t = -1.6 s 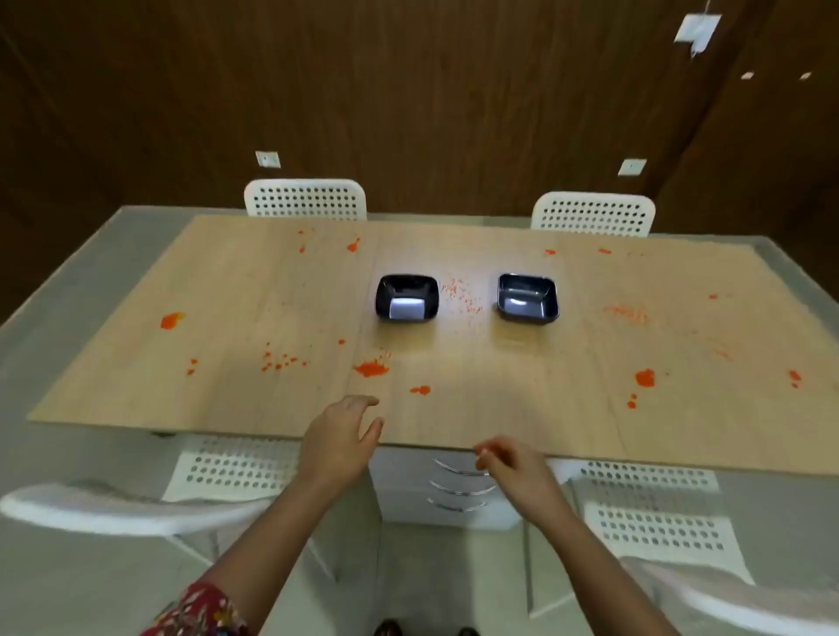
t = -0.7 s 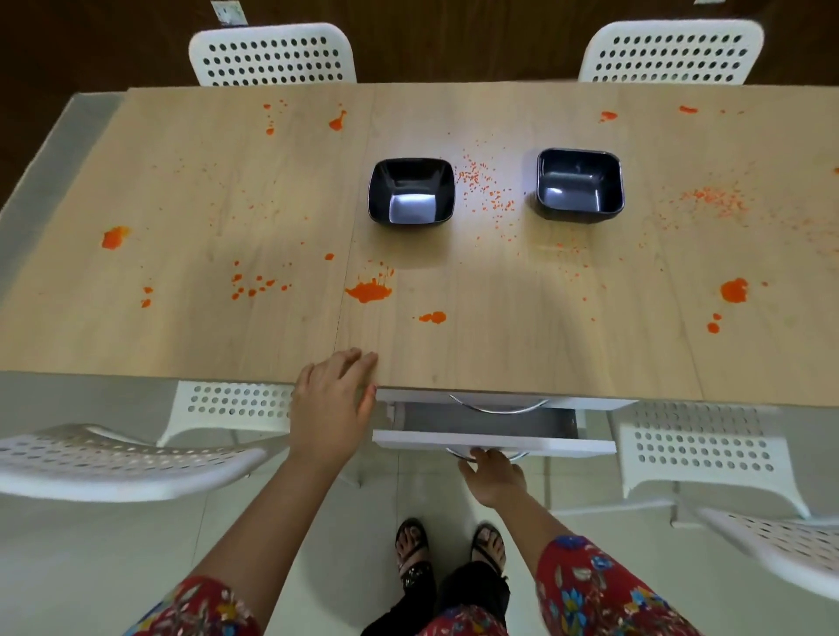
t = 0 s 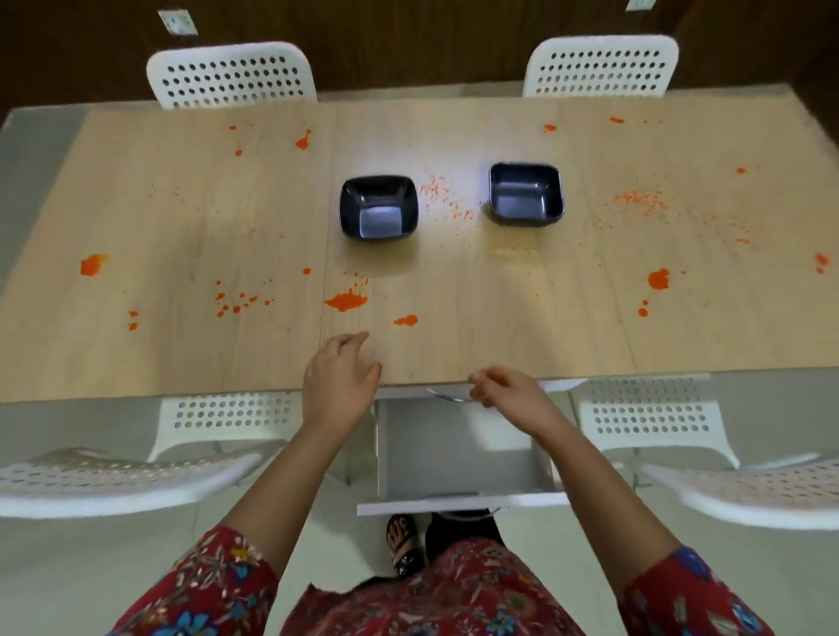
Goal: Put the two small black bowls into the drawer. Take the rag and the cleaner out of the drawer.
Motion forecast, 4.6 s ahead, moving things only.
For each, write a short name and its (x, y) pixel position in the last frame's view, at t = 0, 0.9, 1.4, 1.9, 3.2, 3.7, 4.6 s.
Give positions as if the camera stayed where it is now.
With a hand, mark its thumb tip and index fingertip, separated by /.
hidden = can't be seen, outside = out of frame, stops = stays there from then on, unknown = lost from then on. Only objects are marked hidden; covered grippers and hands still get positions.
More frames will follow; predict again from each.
black rounded square bowl: (379, 207) (400, 207) (409, 328) hidden hidden hidden hidden
black deep square bowl: (526, 194) (512, 192) (467, 326) (479, 461) (463, 423) (463, 423) hidden
white drawer with grey interior: (465, 456) (465, 456) (465, 456) (465, 456) (468, 454) (473, 425) (459, 404)
left hand: (376, 360)/(362, 327) (375, 235)/(361, 210) (426, 361)/(409, 323) (389, 408)/(374, 365) (386, 417)/(371, 370) (384, 414)/(372, 371) (378, 408)/(374, 375)
right hand: (475, 376)/(471, 390) (536, 235)/(523, 230) (504, 357)/(491, 359) (514, 474)/(510, 494) (476, 518)/(478, 511) (478, 457)/(479, 463) (481, 411)/(473, 395)

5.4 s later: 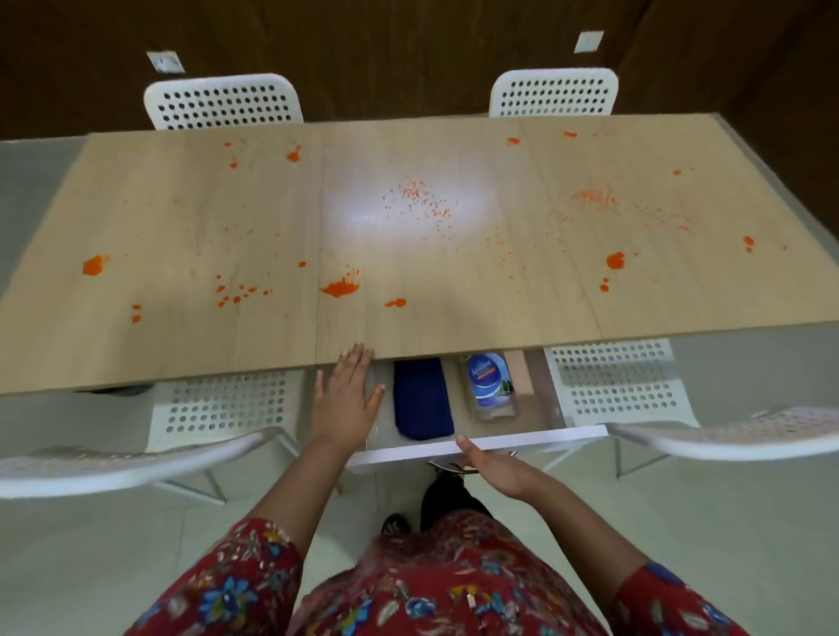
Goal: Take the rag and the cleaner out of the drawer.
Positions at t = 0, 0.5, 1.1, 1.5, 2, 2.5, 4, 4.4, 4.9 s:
white drawer with beige interior: (469, 409) (463, 444) (463, 444) (463, 444) (463, 444) (463, 444) (464, 418) (465, 367) (471, 369)
blue rag: (422, 399) (428, 444) (430, 428) (391, 419) (353, 406) (260, 372) (365, 415) (379, 384) (413, 359)
clear spray bottle with blue nozzle: (488, 380) (488, 380) (488, 380) (494, 407) (460, 420) (358, 293) (312, 269) stops
left hand: (380, 380)/(366, 343) (385, 401)/(374, 364) (413, 397)/(421, 410) (387, 396)/(386, 392) (343, 379)/(341, 376) (246, 362)/(246, 360) (358, 396)/(357, 387) (374, 366)/(373, 357) (404, 346)/(407, 337)
right hand: (452, 430)/(460, 457) (444, 441)/(460, 447) (442, 429)/(433, 422) (478, 413)/(509, 386) (480, 443)/(473, 411) (353, 335)/(355, 293) (479, 485)/(465, 477) (468, 392)/(454, 383) (453, 370)/(438, 379)

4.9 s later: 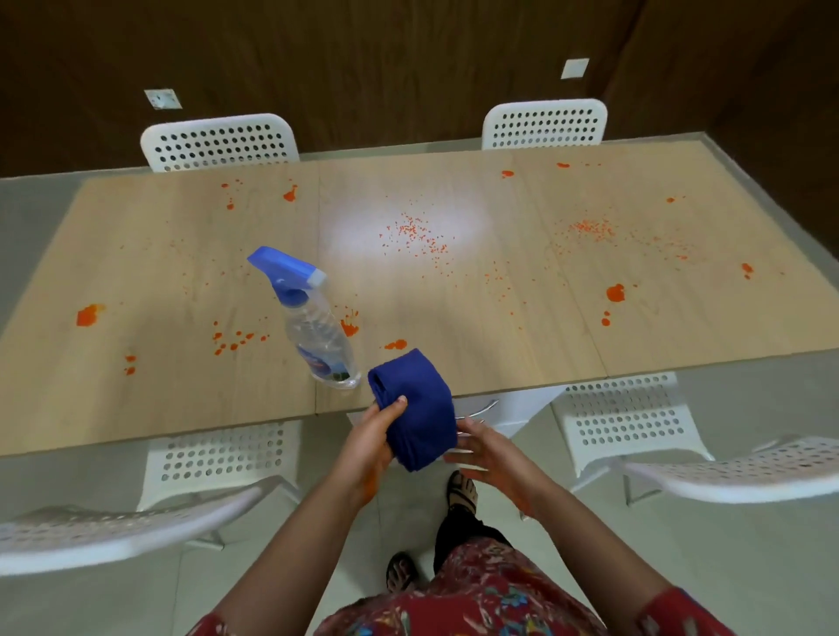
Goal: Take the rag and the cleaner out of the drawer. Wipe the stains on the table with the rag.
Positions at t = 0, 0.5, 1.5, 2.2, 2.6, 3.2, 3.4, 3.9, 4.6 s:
blue rag: (416, 408) (554, 325) (719, 208) (733, 182) (704, 203) (673, 216) (770, 234) (691, 241) (733, 248)
orange crumbs: (591, 229) (591, 229) (591, 229) (591, 229) (591, 229) (618, 220) (625, 227) (619, 225) (617, 226)
left hand: (407, 396)/(409, 385) (498, 302)/(485, 284) (658, 221)/(670, 188) (610, 250)/(610, 204) (609, 252)/(610, 207) (617, 258)/(628, 233) (624, 262)/(636, 248) (620, 255)/(635, 246) (607, 263)/(622, 252)
right hand: (457, 419)/(443, 427) (568, 309)/(563, 298) (736, 183)/(704, 200) (741, 196)/(740, 179) (715, 210)/(708, 194) (681, 225)/(680, 208) (779, 230)/(779, 229) (701, 240)/(700, 225) (738, 254)/(744, 244)

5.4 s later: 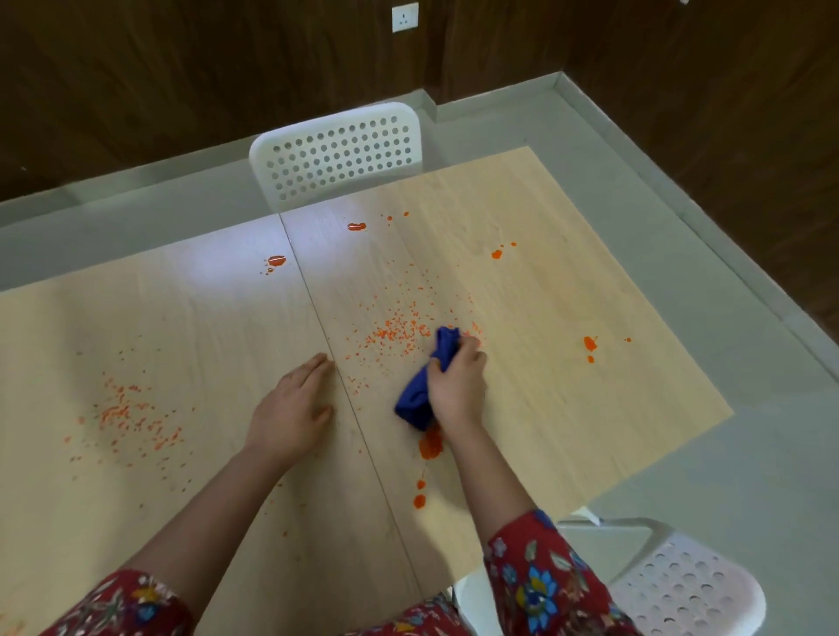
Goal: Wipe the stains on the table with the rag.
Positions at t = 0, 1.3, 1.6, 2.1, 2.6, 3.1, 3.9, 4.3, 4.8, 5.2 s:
blue rag: (427, 380) (427, 295) (451, 239) (410, 259) (405, 299) (381, 328) (356, 278) (274, 331) (407, 324) (383, 350)
orange crumbs: (402, 330) (397, 340) (399, 338) (394, 344) (391, 346) (372, 354) (323, 370) (315, 380) (288, 406) (288, 406)
left hand: (332, 402)/(326, 351) (336, 344)/(307, 300) (338, 350)/(313, 303) (339, 348)/(314, 302) (318, 354)/(296, 305) (261, 402)/(228, 353) (265, 400)/(226, 349) (264, 398)/(227, 347) (263, 401)/(227, 350) (236, 494)/(198, 422)
right hand: (436, 357)/(457, 341) (426, 307)/(435, 289) (454, 250)/(461, 225) (409, 262)/(405, 243) (404, 296)/(397, 275) (381, 345)/(389, 323) (360, 292)/(359, 272) (294, 340)/(272, 317) (408, 345)/(412, 319) (383, 346)/(379, 331)

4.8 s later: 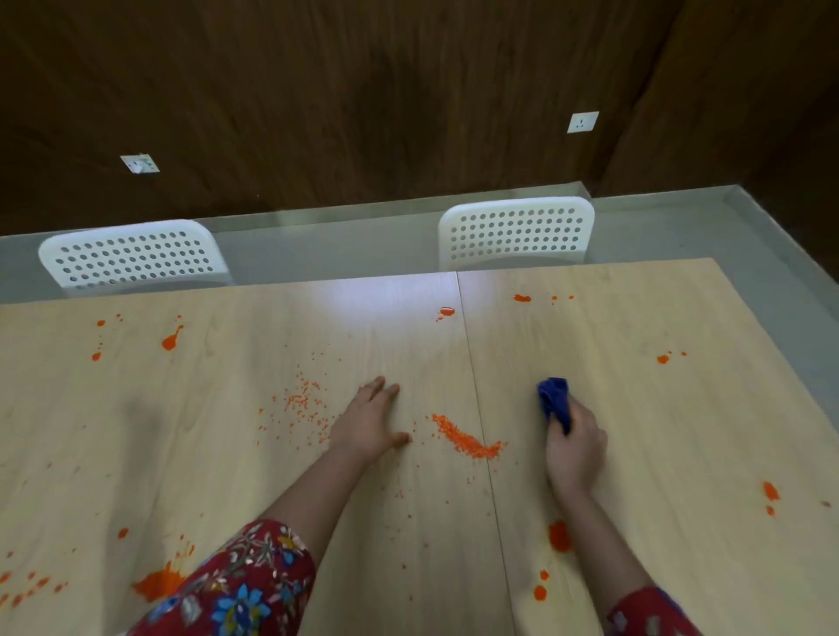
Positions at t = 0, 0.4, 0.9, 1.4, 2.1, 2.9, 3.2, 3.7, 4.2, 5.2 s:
blue rag: (556, 403) (536, 421) (483, 452) (429, 503) (447, 574) (332, 545) (296, 574) (329, 524) (325, 513) (400, 395)
orange crumbs: (464, 441) (464, 441) (437, 454) (427, 449) (432, 449) (432, 449) (432, 449) (432, 449) (432, 449) (391, 461)
left hand: (411, 431)/(393, 376) (373, 509)/(361, 431) (345, 555)/(337, 466) (344, 557)/(341, 467) (309, 593)/(297, 513) (271, 588)/(223, 515) (264, 597)/(214, 526) (271, 578)/(235, 502) (277, 571)/(251, 495) (308, 501)/(244, 438)
right hand: (553, 423)/(561, 399) (537, 418)/(535, 402) (484, 443)/(493, 419) (434, 482)/(456, 454) (466, 574)/(436, 540) (347, 537)/(322, 526) (311, 560)/(283, 548) (340, 526)/(321, 511) (347, 505)/(317, 494) (409, 411)/(410, 379)

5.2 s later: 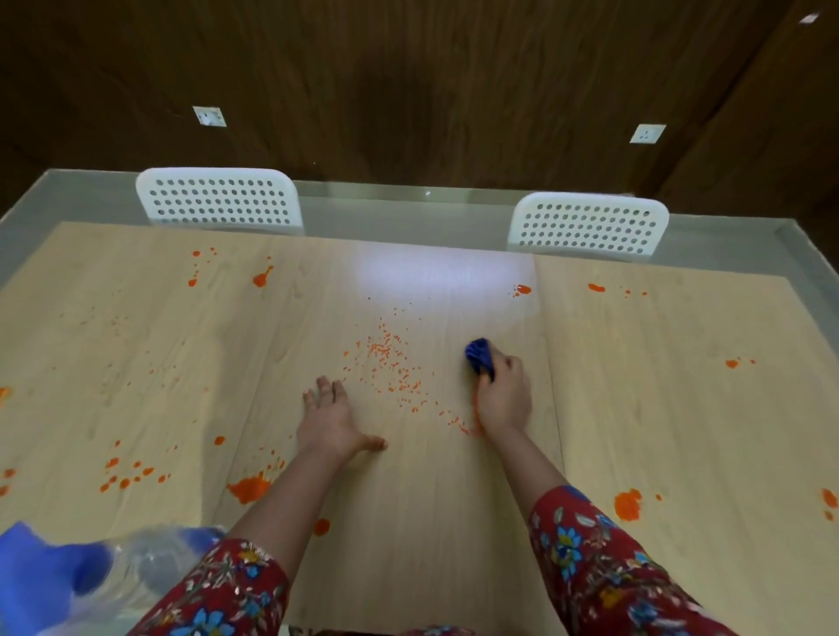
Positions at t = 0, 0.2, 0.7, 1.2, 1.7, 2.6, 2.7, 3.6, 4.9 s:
blue rag: (480, 358) (497, 367) (448, 402) (462, 340) (398, 279) (415, 350) (475, 357) (435, 418) (388, 474)
clear spray bottle with blue nozzle: (111, 570) (111, 570) (111, 570) (111, 570) (111, 570) (111, 570) (111, 570) (111, 570) (342, 462)
orange crumbs: (465, 417) (452, 404) (431, 394) (414, 389) (414, 389) (404, 386) (386, 384) stops
left hand: (388, 440)/(331, 375) (387, 441)/(331, 375) (388, 439)/(331, 375) (367, 408)/(314, 346) (365, 409)/(318, 345) (362, 431)/(333, 392) (360, 438)/(334, 398) (351, 480)/(343, 444) (218, 498)/(231, 484)
right hand: (487, 373)/(490, 344) (503, 360)/(507, 337) (446, 399)/(468, 377) (463, 354)/(474, 326) (410, 289)/(403, 268) (423, 349)/(412, 332) (478, 350)/(475, 336) (432, 404)/(453, 375) (296, 515)/(318, 464)

